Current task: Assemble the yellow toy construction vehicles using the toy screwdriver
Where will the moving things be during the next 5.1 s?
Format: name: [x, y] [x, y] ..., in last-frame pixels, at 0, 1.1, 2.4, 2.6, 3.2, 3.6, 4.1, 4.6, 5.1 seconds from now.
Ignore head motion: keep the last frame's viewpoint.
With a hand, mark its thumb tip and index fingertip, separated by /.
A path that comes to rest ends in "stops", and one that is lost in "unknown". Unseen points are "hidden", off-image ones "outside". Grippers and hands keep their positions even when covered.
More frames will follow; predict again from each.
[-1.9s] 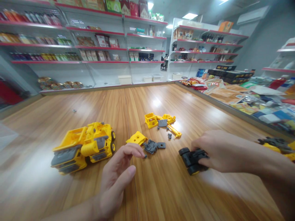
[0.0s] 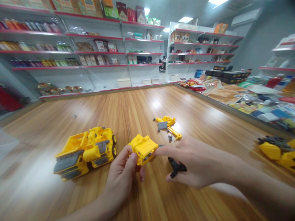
black wheeled toy chassis: hidden [182, 198] [194, 135] stops
yellow toy cab: [145, 150] [144, 152] [146, 164] [149, 165] [154, 172] [159, 174] [157, 165] [155, 161] [155, 161]
black toy screwdriver: [176, 167] [188, 179] [159, 154] [160, 153] [164, 148] [168, 146] [176, 144] [174, 142] [173, 142]
dark gray toy seat insert: [151, 147] [151, 147] [151, 147] [151, 147] [151, 147] [157, 149] [157, 146] [161, 155] [162, 152]
left hand: [136, 154]/[142, 155] [132, 152]/[139, 152] [139, 164]/[139, 164] [147, 173]/[141, 169] [154, 179]/[149, 167] [158, 187]/[157, 159] [157, 175]/[155, 155] [156, 172]/[151, 156] [156, 172]/[150, 156]
right hand: [170, 179]/[156, 157] [189, 192]/[191, 181] [161, 155]/[156, 149] [159, 156]/[159, 153] [161, 152]/[156, 140] [160, 154]/[155, 146] [164, 148]/[159, 147] [162, 143]/[174, 156] [163, 141]/[169, 152]

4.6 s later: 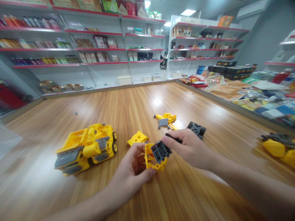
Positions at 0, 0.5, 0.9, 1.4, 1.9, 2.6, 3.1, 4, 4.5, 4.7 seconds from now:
yellow toy cab: [154, 157] [154, 157] [149, 162] [150, 158] [150, 158] [150, 165] [147, 174] [164, 213] [161, 188] [159, 179]
black toy screwdriver: [174, 139] [173, 139] [171, 147] [171, 148] [168, 148] [167, 157] [172, 163] [171, 143] [167, 150] [168, 150]
dark gray toy seat insert: [160, 151] [161, 148] [162, 155] [162, 158] [157, 156] [155, 164] hidden hidden hidden hidden
small gray grille plate: [162, 144] [162, 144] [162, 144] [162, 144] [162, 144] [162, 144] [162, 144] [162, 145] [160, 149] [161, 150]
left hand: [156, 168]/[151, 153] [156, 168]/[150, 153] [153, 165]/[153, 150] [150, 166]/[150, 144] [151, 165]/[152, 149] [153, 178]/[154, 147] [155, 178]/[152, 143] [164, 219]/[177, 203] [156, 196]/[168, 181] [154, 188]/[163, 173]
right hand: [162, 139]/[174, 152] [163, 138]/[169, 149] [163, 149]/[168, 153] [164, 152]/[167, 155] [156, 151]/[157, 162] [158, 160]/[164, 168] [159, 174]/[156, 164] [166, 145]/[168, 147] [162, 152]/[167, 150] [163, 153]/[169, 152]

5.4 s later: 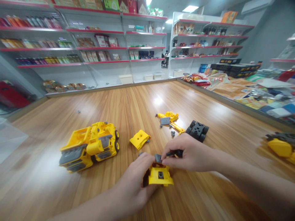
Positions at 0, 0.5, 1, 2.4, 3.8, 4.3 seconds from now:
yellow toy cab: [160, 175] [160, 175] [161, 176] [165, 202] [156, 168] [154, 167]
black toy screwdriver: [174, 153] [173, 156] [173, 158] [170, 153] [169, 168] [165, 172]
small gray grille plate: [158, 159] [158, 161] [161, 174] [166, 204] [156, 168] [155, 167]
left hand: [157, 182]/[162, 172] [160, 181]/[162, 171] [161, 180]/[162, 171] [154, 207]/[175, 193] [157, 172]/[160, 161] [159, 172]/[160, 161]
right hand: [165, 164]/[164, 163] [165, 164]/[163, 165] [163, 172]/[160, 169] [166, 157]/[163, 154] [167, 169]/[163, 173] [165, 171]/[161, 172]

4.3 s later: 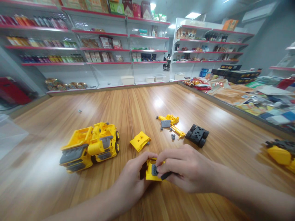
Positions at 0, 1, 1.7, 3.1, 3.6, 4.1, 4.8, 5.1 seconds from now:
yellow toy cab: [153, 170] [155, 168] [158, 173] stops
black toy screwdriver: [165, 175] [177, 147] [167, 149] [166, 156] [165, 154] [166, 156] [164, 155] [166, 154]
left hand: [159, 175]/[160, 164] [158, 175]/[159, 165] [162, 179]/[161, 169] [161, 176]/[162, 170] [162, 177]/[162, 171] [161, 176]/[161, 170] [161, 176]/[161, 171] [161, 176]/[162, 169]
right hand: [165, 174]/[161, 176] [169, 152]/[168, 149] [163, 159]/[158, 142] [161, 166]/[155, 152] [156, 170]/[158, 160] [162, 166]/[153, 152] [156, 169]/[154, 158] [161, 167]/[153, 148]

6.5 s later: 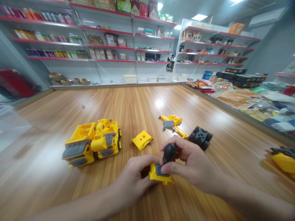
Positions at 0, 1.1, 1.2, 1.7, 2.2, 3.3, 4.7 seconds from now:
black toy screwdriver: [169, 153] [171, 154] [171, 154] [162, 149] [177, 166] [172, 153] [170, 152]
right hand: [162, 170]/[162, 154] [162, 166]/[163, 157] [161, 167]/[164, 159] [160, 170]/[170, 161] [170, 166]/[159, 152] [164, 168]/[162, 154] [164, 162]/[167, 153]

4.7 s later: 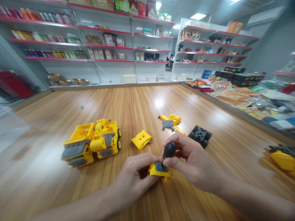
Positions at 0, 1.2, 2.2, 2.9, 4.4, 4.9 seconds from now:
black wheeled toy chassis: [200, 136] [199, 145] [180, 174] [170, 164] [156, 164] [157, 164]
yellow toy cab: [160, 170] [163, 165] [158, 170] [169, 137] [160, 149] [164, 140]
black toy screwdriver: [169, 151] [198, 128] [180, 154] [190, 138] [182, 149] [184, 144]
small gray grille plate: [161, 167] [165, 164] [159, 171] [165, 135] [156, 147] [161, 135]
small gray toy screw: [161, 166] [166, 163] [159, 171] [165, 135] [156, 147] [161, 135]
left hand: [162, 175]/[165, 167] [160, 177]/[162, 157] [149, 167]/[153, 147] [153, 168]/[164, 165] [155, 169]/[150, 141] [157, 174]/[154, 149]
right hand: [163, 161]/[166, 152] [199, 132]/[201, 134] [171, 165]/[169, 162] [178, 135]/[179, 139] [167, 157]/[162, 137] [170, 147]/[166, 134]

